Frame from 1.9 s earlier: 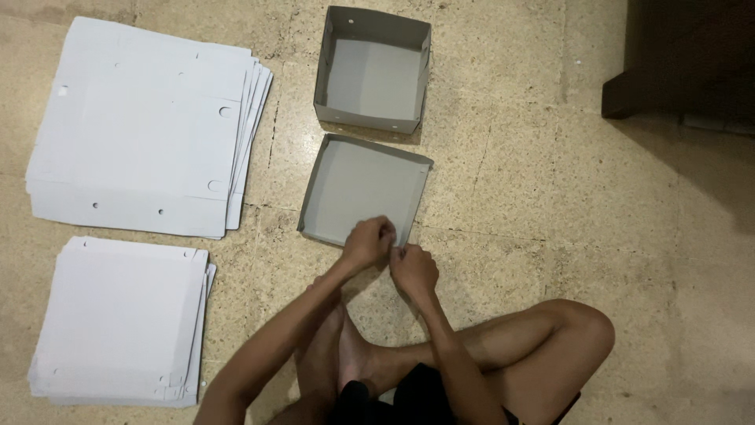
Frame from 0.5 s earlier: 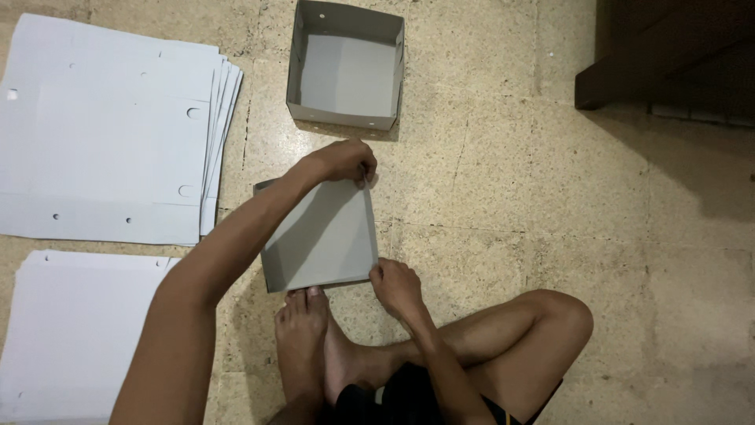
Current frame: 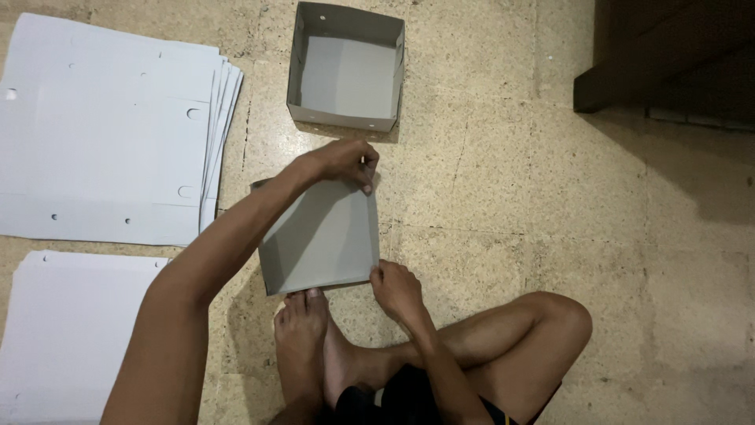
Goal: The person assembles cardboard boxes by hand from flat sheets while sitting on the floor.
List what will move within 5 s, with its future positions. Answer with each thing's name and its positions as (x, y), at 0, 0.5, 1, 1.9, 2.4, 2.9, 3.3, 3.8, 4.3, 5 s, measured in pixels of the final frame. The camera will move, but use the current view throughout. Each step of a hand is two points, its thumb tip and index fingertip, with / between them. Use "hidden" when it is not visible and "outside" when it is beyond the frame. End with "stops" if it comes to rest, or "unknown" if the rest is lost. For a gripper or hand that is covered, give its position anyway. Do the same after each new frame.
shallow white box lid with grey inside: (321, 233) (318, 232) (313, 230) (303, 229) (302, 228) (300, 228) (300, 227) (299, 228) (300, 226) (321, 220)
left hand: (368, 194)/(367, 180) (369, 185)/(375, 181) (366, 174)/(369, 177) (360, 181)/(356, 184) (356, 193)/(360, 186) (358, 194)/(361, 188) (358, 194)/(361, 185) (354, 200)/(358, 184) (357, 205)/(362, 183) (275, 170)/(277, 153)
right hand: (377, 269)/(375, 286) (357, 237)/(372, 233) (373, 193)/(368, 201) (366, 195)/(360, 195) (362, 190)/(359, 189) (361, 192)/(358, 191) (361, 189)/(353, 189) (361, 189)/(353, 186) (356, 186)/(353, 184) (369, 180)/(374, 172)

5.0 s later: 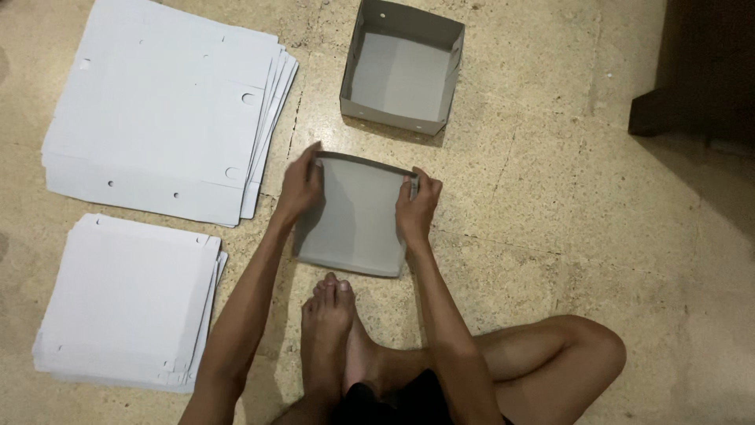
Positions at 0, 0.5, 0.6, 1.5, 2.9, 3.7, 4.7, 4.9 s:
shallow white box lid with grey inside: (356, 215) (367, 219) (373, 218) (387, 213) (389, 213) (402, 218) (480, 199) (482, 212)
left hand: (318, 160)/(321, 144) (324, 158)/(340, 155) (332, 159)/(345, 157) (351, 154)/(361, 154) (336, 254)/(332, 258) (350, 255)/(346, 238) (405, 162)/(415, 134) (377, 126)/(388, 119)
right hand: (408, 180)/(413, 172) (427, 184)/(416, 174) (432, 181)/(423, 172) (448, 178)/(442, 170) (428, 265)/(431, 279) (456, 270)/(472, 299) (538, 201)/(502, 191) (540, 214)/(508, 208)

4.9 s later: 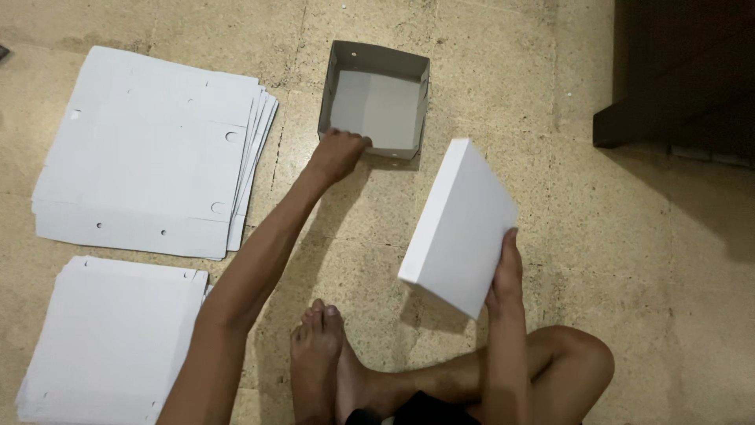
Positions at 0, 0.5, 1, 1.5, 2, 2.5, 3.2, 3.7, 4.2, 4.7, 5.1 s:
shallow white box lid with grey inside: (460, 228) (445, 287) (414, 221) (384, 207) (378, 214) (374, 211) (376, 209) (377, 212) (372, 211) (374, 213) (377, 218)
deep cardboard box base with holes: (374, 102) (390, 203) (379, 221) (379, 221) (379, 221) (368, 227) (372, 225) (374, 226) (370, 226) (372, 228) (375, 230)
left hand: (357, 153)/(368, 146) (377, 263)/(388, 252) (368, 224)/(360, 216) (336, 212)/(323, 204) (331, 227)/(318, 212) (333, 247)/(320, 238) (357, 241)/(317, 219) (363, 247)/(314, 218) (343, 237)/(309, 217) (327, 238)/(311, 230) (347, 247)/(315, 222)
right hand: (513, 227)/(485, 223) (500, 273)/(501, 275) (460, 194)/(461, 195) (431, 189)/(441, 183) (419, 206)/(433, 196) (414, 245)/(421, 233) (410, 259)/(418, 256) (412, 258)/(416, 252) (416, 263)/(426, 249) (409, 274)/(422, 252) (427, 270)/(426, 263)

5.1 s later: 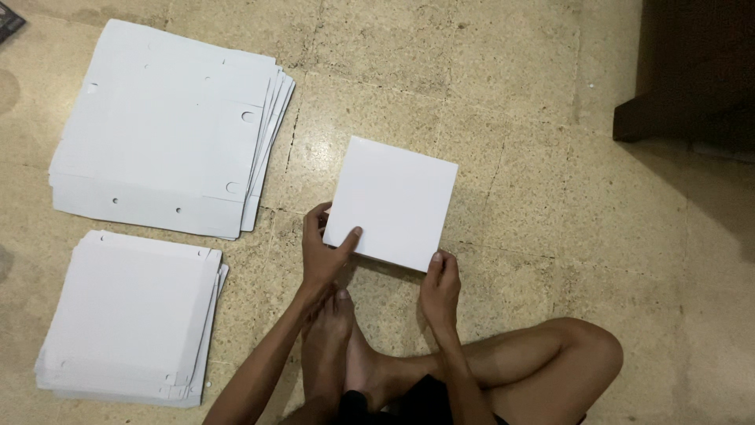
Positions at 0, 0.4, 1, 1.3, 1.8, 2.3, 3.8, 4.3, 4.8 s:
shallow white box lid with grey inside: (392, 203) (393, 204) (394, 206) (383, 216) (363, 241) (360, 239) (364, 246) (367, 242) (374, 236)
left hand: (361, 231)/(329, 205) (386, 244)/(329, 202) (378, 217)/(330, 181) (373, 163)/(360, 147) (352, 174)/(346, 171) (340, 158)/(340, 171) (328, 178)/(335, 174) (332, 237)/(316, 201) (333, 239)/(315, 214)
right hand: (441, 257)/(438, 250) (424, 262)/(425, 256) (448, 235)/(458, 227) (422, 180)/(432, 173) (405, 192)/(412, 199) (409, 192)/(407, 194) (327, 171)/(344, 182) (365, 163)/(368, 158) (421, 286)/(415, 280)

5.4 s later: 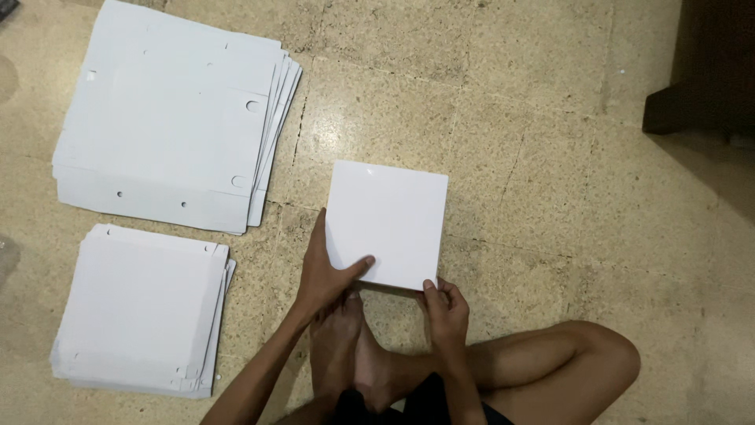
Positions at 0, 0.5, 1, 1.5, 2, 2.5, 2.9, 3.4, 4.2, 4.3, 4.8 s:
shallow white box lid with grey inside: (386, 224) (383, 220) (384, 220) (384, 217) (384, 216) (478, 134) (550, 61) (561, 47) (563, 57) stops
deep cardboard box base with holes: (385, 234) (382, 232) (383, 232) (383, 229) (382, 227) (472, 147) (540, 77) (551, 63) (552, 76) stops
left hand: (372, 258)/(332, 205) (338, 247)/(322, 223) (340, 252)/(321, 230) (339, 249)/(321, 221) (337, 242)/(322, 211) (426, 150)/(413, 116) (502, 73)/(490, 43) (522, 59)/(507, 32) (462, 109)/(454, 85) (444, 113)/(437, 93) (357, 151)/(352, 127)
right hand: (429, 283)/(427, 285) (430, 274)/(429, 271) (429, 274)/(425, 286) (432, 273)/(427, 273) (431, 247)/(437, 227) (525, 181)/(523, 172) (600, 92)/(593, 91) (611, 77)/(600, 78) (605, 150)/(606, 152) (592, 170)/(596, 172) (519, 195)/(532, 193)

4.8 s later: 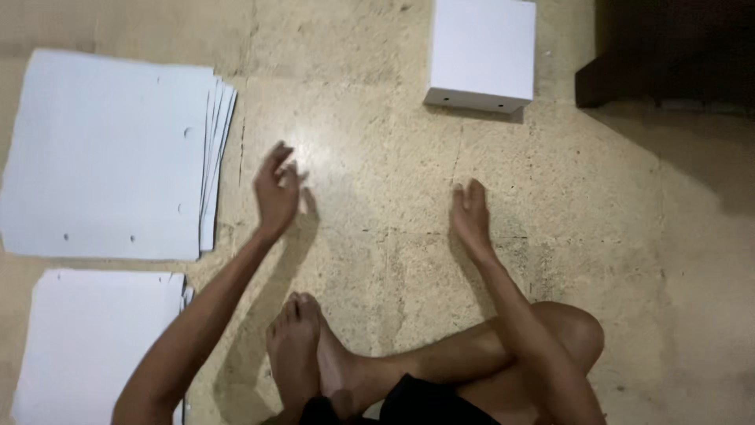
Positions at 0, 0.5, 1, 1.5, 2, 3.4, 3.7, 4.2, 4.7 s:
large flat die-cut cardboard sheet: (110, 157) (110, 157) (110, 157) (114, 167) (106, 163) (296, 230) (365, 244) (365, 237) (367, 233)
left hand: (294, 166)/(286, 144) (181, 200)/(159, 179) (208, 211)/(166, 191) (209, 213)/(165, 190) (204, 210)/(167, 182) (177, 244)/(154, 210) (368, 355)/(307, 299) (318, 328)/(308, 302) (289, 368)/(301, 348)
right hand: (456, 186)/(473, 183) (320, 160)/(340, 149) (211, 143)/(222, 133) (195, 146)/(217, 142) (179, 142)/(195, 132) (369, 198)/(368, 184) (427, 217)/(428, 207) stops

